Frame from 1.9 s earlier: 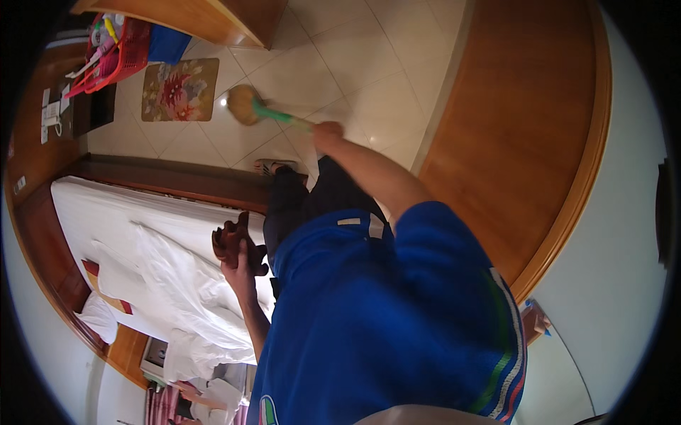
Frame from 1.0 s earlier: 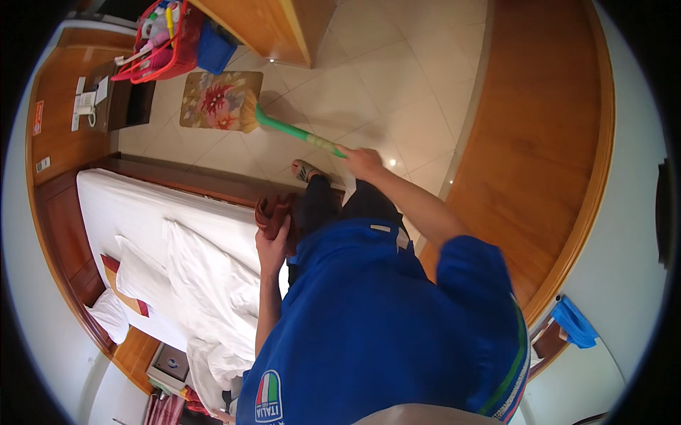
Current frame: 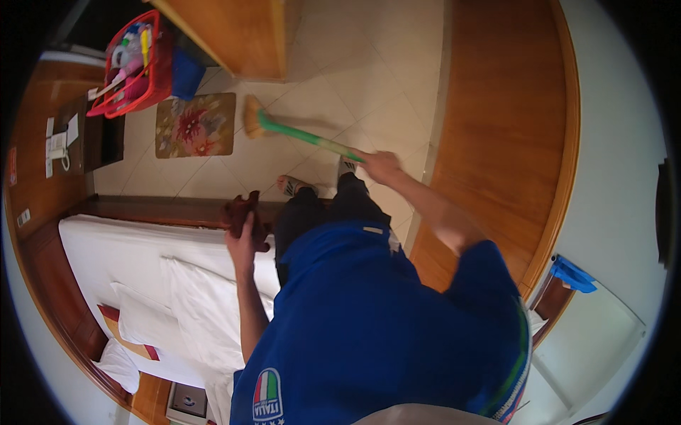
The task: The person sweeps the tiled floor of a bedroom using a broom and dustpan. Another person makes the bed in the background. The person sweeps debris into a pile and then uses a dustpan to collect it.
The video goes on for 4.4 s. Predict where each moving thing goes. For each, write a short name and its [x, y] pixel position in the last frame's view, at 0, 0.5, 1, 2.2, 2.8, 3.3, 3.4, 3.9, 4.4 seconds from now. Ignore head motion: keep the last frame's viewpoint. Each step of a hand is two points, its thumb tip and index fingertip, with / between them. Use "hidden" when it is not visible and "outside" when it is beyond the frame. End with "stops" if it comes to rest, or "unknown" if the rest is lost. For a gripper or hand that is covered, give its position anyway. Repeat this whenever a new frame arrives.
green-handled straw broom: [298, 134] [386, 126] [429, 141] [420, 145] [405, 132] [388, 139] [397, 130] [286, 143] [225, 115]
dark reddish-brown cloth: [244, 219] [302, 218] [354, 179] [358, 185] [359, 189] [321, 208] [315, 208] [230, 208] [203, 273]
left hand: [250, 216]/[246, 209] [311, 212]/[296, 205] [368, 179]/[352, 174] [371, 184]/[356, 175] [370, 188]/[359, 177] [336, 207]/[326, 201] [329, 206]/[319, 199] [242, 211]/[240, 204] [206, 266]/[200, 260]
right hand: [359, 166]/[349, 150] [423, 162]/[418, 155] [465, 188]/[460, 176] [458, 172]/[453, 165] [459, 164]/[452, 154] [444, 148]/[440, 142] [454, 147]/[453, 140] [379, 153]/[368, 134] [271, 132]/[269, 122]

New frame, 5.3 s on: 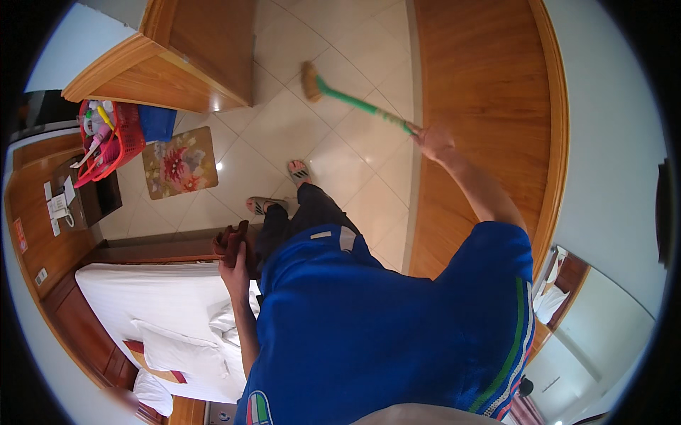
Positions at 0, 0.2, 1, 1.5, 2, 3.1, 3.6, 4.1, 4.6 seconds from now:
green-handled straw broom: [353, 102] [317, 137] [267, 168] [138, 216] [99, 189] [110, 202] [107, 238] [87, 238] [127, 229]
dark reddish-brown cloth: [234, 244] [230, 239] [203, 260] [157, 302] [141, 319] [124, 312] [127, 306] [148, 303] [138, 299]
left hand: [240, 243]/[234, 234] [241, 240]/[232, 229] [208, 260]/[206, 253] [155, 300]/[157, 294] [136, 316]/[142, 313] [119, 307]/[125, 307] [122, 301]/[127, 300] [142, 299]/[151, 300] [134, 296]/[140, 295]
right hand: [415, 138]/[410, 124] [381, 153]/[375, 142] [335, 153]/[331, 137] [167, 207]/[180, 203] [123, 195]/[122, 182] [131, 198]/[125, 192] [115, 215]/[110, 215] [95, 229]/[91, 227] [124, 201]/[126, 205]

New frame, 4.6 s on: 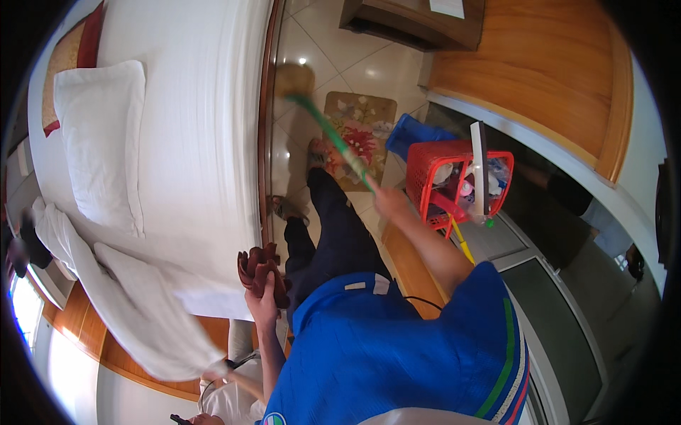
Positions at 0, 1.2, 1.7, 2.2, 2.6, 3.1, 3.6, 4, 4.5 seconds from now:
green-handled straw broom: [328, 129] [354, 223] [332, 188] [342, 269] [356, 183] [350, 242] [330, 223] [336, 294] [341, 248]
dark reddish-brown cloth: [261, 272] [293, 320] [324, 341] [333, 341] [330, 342] [340, 334] [343, 344] stops
left hand: [270, 276]/[264, 266] [301, 320]/[295, 309] [330, 341]/[323, 333] [338, 341]/[335, 333] [335, 342]/[329, 334] [344, 334]/[340, 326] [345, 344]/[343, 338] stops
right hand: [378, 197]/[369, 176] [407, 268]/[405, 246] [369, 218]/[361, 200] [392, 276]/[379, 259] [390, 214]/[388, 194] [407, 254]/[394, 239] [370, 234]/[362, 226] [362, 285]/[351, 276] [390, 247]/[375, 229]

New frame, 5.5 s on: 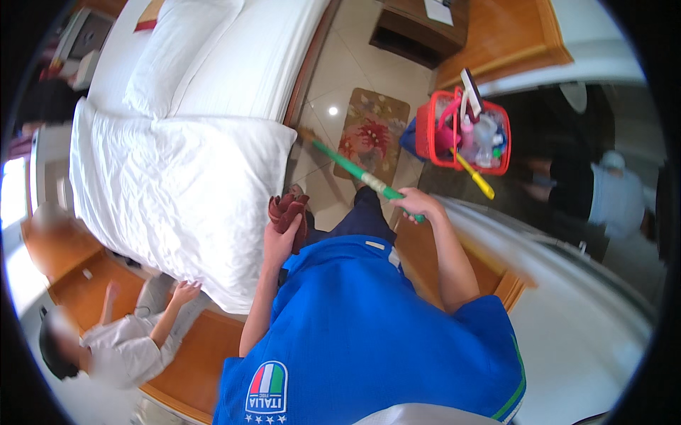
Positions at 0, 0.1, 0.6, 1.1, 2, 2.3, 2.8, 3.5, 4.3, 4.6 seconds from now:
green-handled straw broom: [352, 169] [343, 160] [333, 190] [363, 289] [360, 295] [339, 249] [360, 299] [340, 273] [357, 273] [369, 319]
dark reddish-brown cloth: [287, 214] [278, 216] [257, 218] [297, 247] [316, 248] [316, 247] [322, 250] [321, 246] [348, 270] [355, 308]
left hand: [298, 217]/[296, 213] [289, 219]/[288, 213] [265, 224]/[266, 213] [304, 258]/[305, 246] [317, 261]/[321, 250] [316, 261]/[320, 251] [322, 263]/[325, 251] [323, 258]/[326, 246] [348, 281]/[353, 267] [356, 315]/[361, 302]
right hand: [392, 205]/[394, 202] [378, 207]/[381, 206] [338, 239]/[342, 230] [354, 334]/[357, 328] [336, 334]/[337, 331] [323, 294]/[329, 289] [332, 331]/[334, 326] [321, 308]/[316, 305] [332, 308]/[337, 304] [346, 347]/[347, 344]

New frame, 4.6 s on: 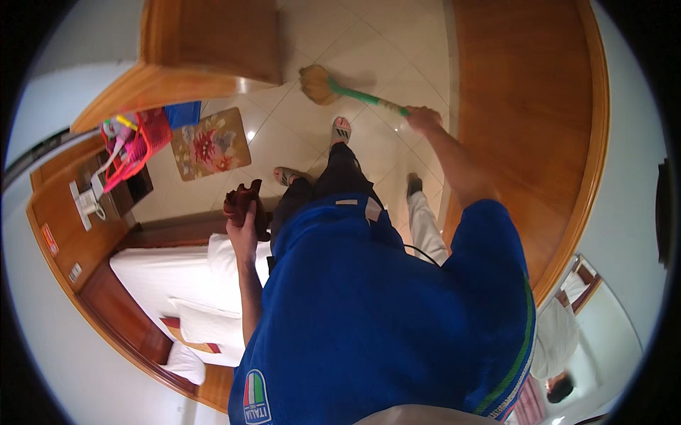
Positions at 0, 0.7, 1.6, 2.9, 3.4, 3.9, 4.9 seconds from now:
green-handled straw broom: [353, 95] [376, 97] [397, 195] [409, 141] [425, 78] [443, 91] [452, 75]
dark reddish-brown cloth: [245, 206] [263, 172] [265, 138] [349, 64] [382, 22] outside [418, 5]
left hand: [251, 203]/[245, 193] [272, 173]/[266, 165] [275, 139]/[274, 131] [359, 72]/[352, 66] [394, 26]/[387, 22] outside [429, 10]/[415, 6]
right hand: [409, 115]/[408, 111] [424, 111]/[425, 110] [389, 222]/[389, 225] [396, 173]/[395, 169] [425, 130]/[421, 123] [427, 118]/[430, 114] [439, 110]/[443, 103]

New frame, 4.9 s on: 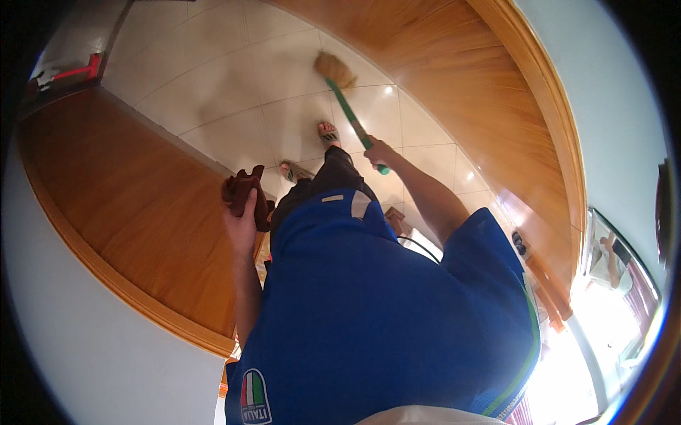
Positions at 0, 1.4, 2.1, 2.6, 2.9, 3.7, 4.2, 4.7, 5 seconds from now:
green-handled straw broom: [346, 106] [244, 112] [273, 40] [208, 94] [227, 24] [177, 93] [205, 30] [178, 98] [196, 32]
dark reddish-brown cloth: [245, 193] [216, 190] [221, 181] [245, 162] [258, 159] [230, 159] [237, 162] [231, 160] [239, 160]
left hand: [252, 193]/[246, 186] [217, 183]/[219, 181] [220, 172]/[222, 172] [242, 152]/[246, 152] [251, 153]/[256, 153] [222, 149]/[228, 150] [229, 152]/[237, 152] [224, 149]/[230, 152] [231, 150]/[237, 152]
right hand: [366, 155]/[367, 135] [277, 124]/[276, 114] [306, 44]/[307, 42] [243, 59]/[244, 62] [250, 3]/[253, 2] [192, 54]/[198, 49] [225, 31]/[227, 29] [198, 69]/[200, 67] [220, 11]/[223, 7]

